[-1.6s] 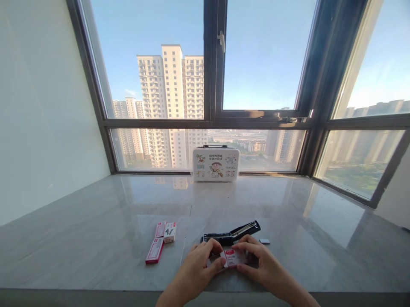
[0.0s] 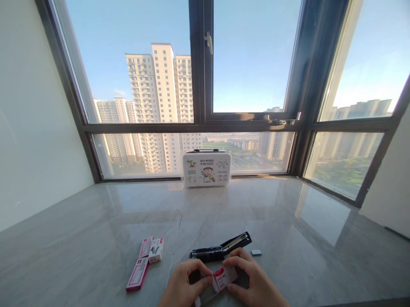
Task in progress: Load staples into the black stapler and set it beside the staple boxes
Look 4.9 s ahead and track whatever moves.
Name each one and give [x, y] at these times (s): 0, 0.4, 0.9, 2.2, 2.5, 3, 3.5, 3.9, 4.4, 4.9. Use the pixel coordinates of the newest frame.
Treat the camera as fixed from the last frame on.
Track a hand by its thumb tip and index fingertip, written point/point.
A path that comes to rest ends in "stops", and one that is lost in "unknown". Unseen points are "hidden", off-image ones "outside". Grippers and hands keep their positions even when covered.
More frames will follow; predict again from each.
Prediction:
pink and white staple box: [224, 277] [223, 281] [221, 284] [222, 285] [221, 285] stops
left hand: [213, 279]/[212, 279] [213, 281]/[212, 281] [209, 299]/[214, 279] [213, 291]/[212, 274] [209, 279]/[210, 281] [209, 280]/[207, 277] [209, 281]/[209, 271] [209, 280]/[209, 280] [209, 279]/[207, 270] [214, 298]/[212, 278]
right hand: [231, 290]/[224, 269] [231, 294]/[223, 273] [227, 294]/[223, 277] [224, 298]/[220, 278] [226, 298]/[221, 277] [224, 298]/[219, 279] [223, 301]/[219, 279] [224, 303]/[219, 282] [222, 300]/[217, 279] [252, 261]/[250, 256]

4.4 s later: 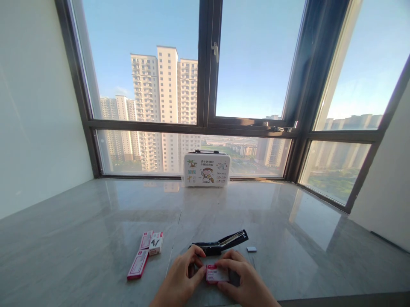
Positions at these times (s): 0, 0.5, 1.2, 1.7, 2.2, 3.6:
black stapler: [220, 246] [220, 246] [220, 246] [214, 245] [213, 246] [237, 256]
silver strip of staples: [252, 249] [251, 250] [217, 250] [191, 249] [196, 248] hidden
left hand: [208, 267]/[206, 260] [212, 285]/[211, 268] [196, 254]/[192, 245] [195, 261]/[195, 251] [196, 260]/[195, 251] [206, 291]/[220, 261]
right hand: [219, 287]/[215, 268] [248, 254]/[246, 250] [232, 260]/[232, 260] [195, 251]/[194, 249] [210, 261]/[208, 256] [232, 245]/[233, 258]

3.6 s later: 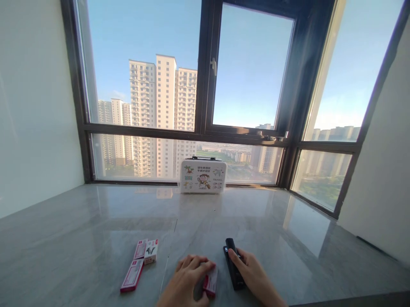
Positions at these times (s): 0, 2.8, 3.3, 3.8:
black stapler: [234, 263] hidden [217, 262] [212, 262]
pink and white staple box: [211, 280] hidden [207, 290] [203, 291]
flat pink box with white label: [132, 275] [205, 271] [206, 268] [202, 271]
small white printed box: [151, 251] [151, 251] [155, 249] [199, 251]
left hand: [204, 299]/[218, 268] [211, 288]/[212, 255] [159, 238]/[150, 256] [201, 242]/[197, 265]

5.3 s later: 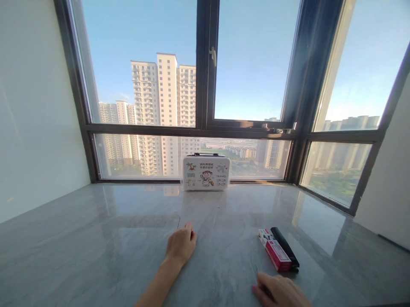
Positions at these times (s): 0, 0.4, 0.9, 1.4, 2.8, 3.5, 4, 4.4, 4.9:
left hand: [192, 230]/[193, 232] [195, 232]/[192, 221] [195, 234]/[192, 222] unknown
right hand: [255, 288]/[262, 299] [208, 241]/[212, 227] [208, 250]/[211, 233] [208, 250]/[211, 233] unknown

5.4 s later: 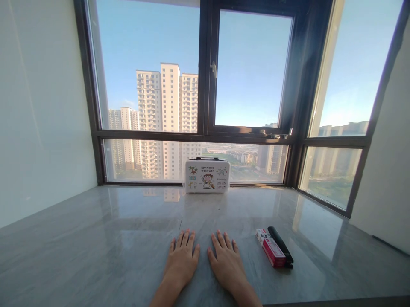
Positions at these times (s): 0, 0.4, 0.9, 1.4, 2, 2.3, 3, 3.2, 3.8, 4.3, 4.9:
black stapler: [281, 246] [281, 246] [281, 246] [281, 246] [254, 243] [223, 243] [237, 247] [237, 247] [235, 249] [236, 247] [211, 246]
pink and white staple box: [272, 259] [272, 259] [272, 259] [261, 258] [247, 257] [213, 262] [203, 259] [203, 259] [206, 259] [218, 274] [218, 274]
flat pink box with white label: [274, 248] [274, 248] [274, 248] [274, 248] [247, 246] [213, 247] [185, 239] [177, 236] [160, 268] stops
small white printed box: [263, 235] [263, 235] [263, 235] [263, 235] [241, 233] [211, 232] stops
left hand: [197, 245]/[195, 232] [198, 246]/[196, 232] [198, 246]/[196, 233] [201, 261]/[197, 243] [201, 261]/[198, 243] [196, 260]/[201, 244] [190, 244]/[185, 244] [182, 239]/[176, 238] [211, 258]/[210, 245] [223, 288]/[219, 263] [207, 288]/[208, 259]

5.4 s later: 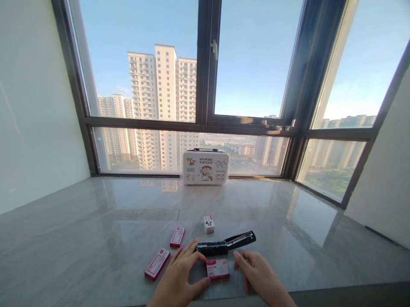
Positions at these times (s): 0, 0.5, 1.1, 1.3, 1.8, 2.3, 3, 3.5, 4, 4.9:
black stapler: [226, 245] [226, 245] [226, 245] [226, 245] [226, 245] [226, 245] [213, 246] [214, 247] [216, 245] [236, 253]
pink and white staple box: [218, 269] [222, 265] [223, 265] [223, 265] [223, 265] [219, 267] [219, 267] [220, 273] [173, 274] hidden
flat pink box with white label: [177, 236] [177, 236] [177, 236] [177, 236] [177, 236] [177, 236] [177, 236] [177, 236] [177, 236] [192, 228]
left hand: [207, 283]/[206, 265] [201, 278]/[202, 263] [200, 277]/[203, 258] [199, 278]/[200, 262] [201, 261]/[195, 271] [209, 258]/[211, 263] [205, 257]/[212, 267] [220, 272]/[222, 263] [176, 271]/[169, 272] [203, 245]/[198, 226]
right hand: [235, 253]/[237, 271] [231, 253]/[232, 252] [201, 239]/[200, 243] [206, 258]/[205, 262] [235, 252]/[237, 262] [243, 252]/[251, 264] [210, 240]/[215, 235] [213, 251]/[214, 240] [214, 248]/[216, 240] [227, 241]/[234, 249]

